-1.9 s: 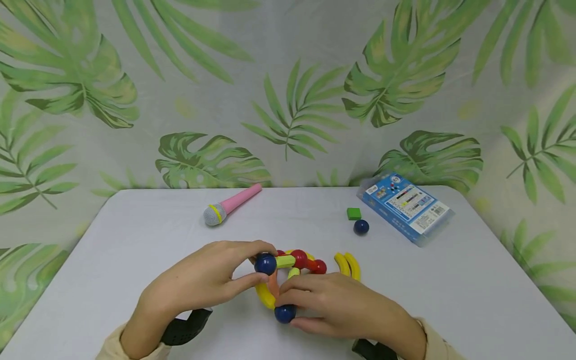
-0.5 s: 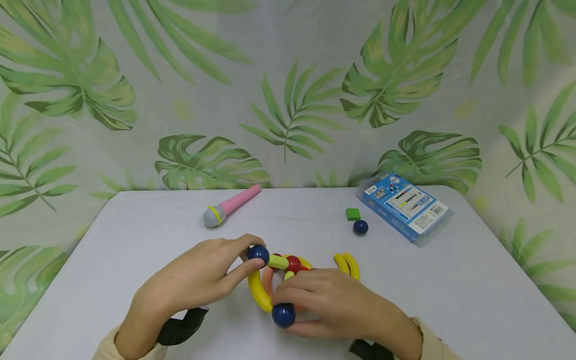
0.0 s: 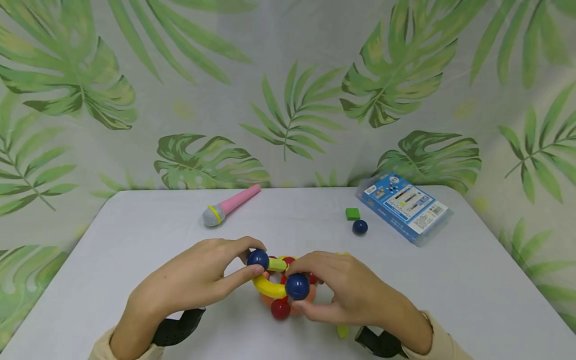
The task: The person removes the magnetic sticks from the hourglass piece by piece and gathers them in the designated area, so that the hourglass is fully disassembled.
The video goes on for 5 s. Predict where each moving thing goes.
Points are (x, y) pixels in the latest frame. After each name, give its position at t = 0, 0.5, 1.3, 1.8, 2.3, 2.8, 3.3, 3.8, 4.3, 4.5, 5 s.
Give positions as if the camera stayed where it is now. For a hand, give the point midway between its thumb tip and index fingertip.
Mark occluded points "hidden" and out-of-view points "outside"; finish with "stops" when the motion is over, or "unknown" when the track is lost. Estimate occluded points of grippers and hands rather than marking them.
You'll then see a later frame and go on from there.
dark blue magnetic ball: (298, 287) (305, 274) (321, 262) (322, 258) (317, 268) (317, 267) (308, 305) (315, 271) (317, 256) (317, 261) (328, 269)
yellow curved magnetic stick: (267, 287) (283, 282) (292, 263) (291, 256) (286, 265) (285, 265) (285, 280) (284, 261) (286, 255) (286, 257) (289, 267)
right hand: (295, 289) (298, 274) (304, 262) (307, 254) (300, 267) (300, 269) (294, 299) (303, 273) (308, 259) (306, 263) (311, 268)

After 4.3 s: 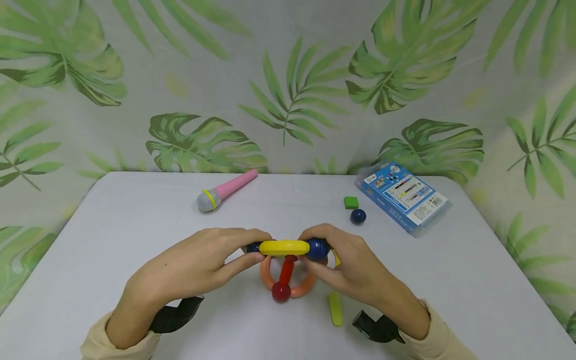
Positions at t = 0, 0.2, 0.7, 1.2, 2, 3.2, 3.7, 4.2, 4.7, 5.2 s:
dark blue magnetic ball: (317, 249) (317, 255) (329, 263) (340, 237) (358, 218) (375, 218) (377, 219) (384, 222) stops
yellow curved magnetic stick: (284, 247) (284, 249) (287, 259) (286, 260) (285, 260) (285, 262) (285, 262) (285, 262) (285, 268) (290, 256)
right hand: (307, 251) (304, 255) (309, 260) (323, 243) (349, 214) (374, 216) (369, 208) (317, 241) (285, 283) (299, 268)

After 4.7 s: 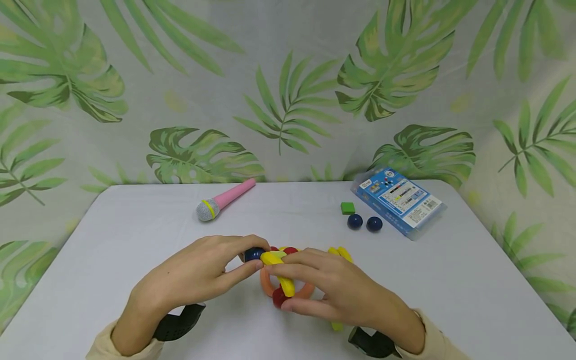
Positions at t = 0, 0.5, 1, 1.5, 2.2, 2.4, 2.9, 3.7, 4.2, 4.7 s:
dark blue magnetic ball: (254, 256) (259, 258) (255, 257) (250, 252) (255, 248) (263, 244) (288, 235) (306, 228) (337, 216) (337, 222)
yellow curved magnetic stick: (281, 271) (286, 259) (326, 236) (360, 250) (357, 260) stops
light green magnetic stick: (279, 254) (278, 256) (276, 257) (269, 255) (272, 255) (276, 253) (285, 250) (289, 249) stops
left hand: (273, 258) (275, 260) (271, 259) (264, 254) (267, 248) (273, 242) (291, 248) (292, 253) stops
right hand: (282, 286) (295, 272) (322, 233) (355, 241) (349, 238) (322, 231) (294, 247) (312, 228) (338, 217) (339, 220)

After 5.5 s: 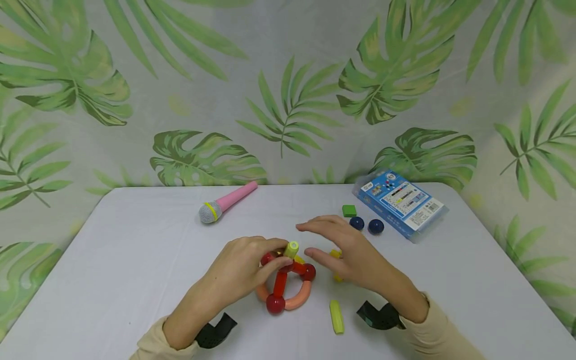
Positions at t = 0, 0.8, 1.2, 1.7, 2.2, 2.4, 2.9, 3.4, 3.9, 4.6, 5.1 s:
light green magnetic stick: (291, 250) (296, 252) (303, 245) (325, 265) (350, 312) stops
red magnetic ball: hidden (283, 261) (284, 262) (284, 263) (283, 262) (284, 262) (284, 262) (283, 264) (284, 263) (296, 254) (321, 220)
left hand: (293, 256) (292, 263) (292, 261) (288, 267) (281, 265) (279, 265) stops
right hand: (307, 240) (305, 249) (315, 238) (328, 261) (347, 299) (346, 300) (331, 274) (282, 265) (286, 263) (297, 255) (322, 221)

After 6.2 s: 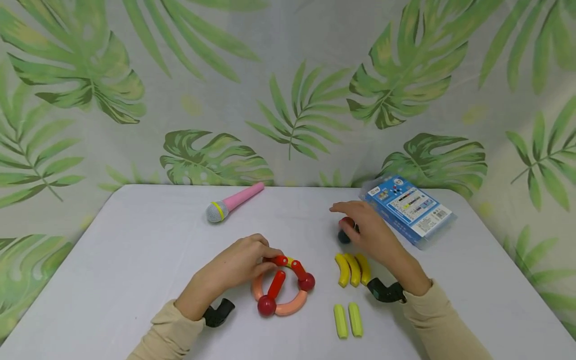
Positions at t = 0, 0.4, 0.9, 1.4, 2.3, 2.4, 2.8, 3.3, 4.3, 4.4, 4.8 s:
red magnetic stick: (299, 270) (299, 270) (302, 263) (337, 270) (363, 321) stops
red magnetic stick: (280, 261) (280, 261) (280, 260) (278, 260) (277, 260) (277, 260) (279, 263) (277, 263) (383, 310) (383, 316) (378, 323)
right hand: (338, 218) (300, 271) (304, 266) (338, 272) (359, 293) (350, 283) (291, 263) (286, 266) (382, 298) (382, 303) (371, 295)

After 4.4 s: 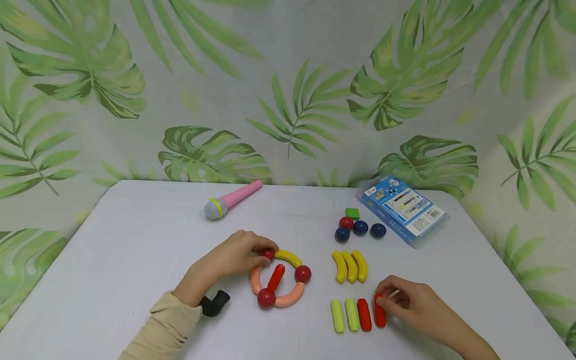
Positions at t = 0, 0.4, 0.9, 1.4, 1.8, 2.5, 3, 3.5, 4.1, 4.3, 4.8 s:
red magnetic stick: (276, 277) (276, 277) (276, 277) (287, 296) (303, 293) (389, 307) (383, 318) stops
red magnetic ball: (302, 274) (302, 274) (302, 274) (302, 274) (302, 274) (302, 274) (302, 274) (302, 273) (312, 272) (320, 243) (322, 222)
right hand: (378, 299) (368, 291) (285, 274) (284, 301) (299, 297) (386, 299) (360, 286) (304, 275) (311, 272) (317, 243) (323, 221)

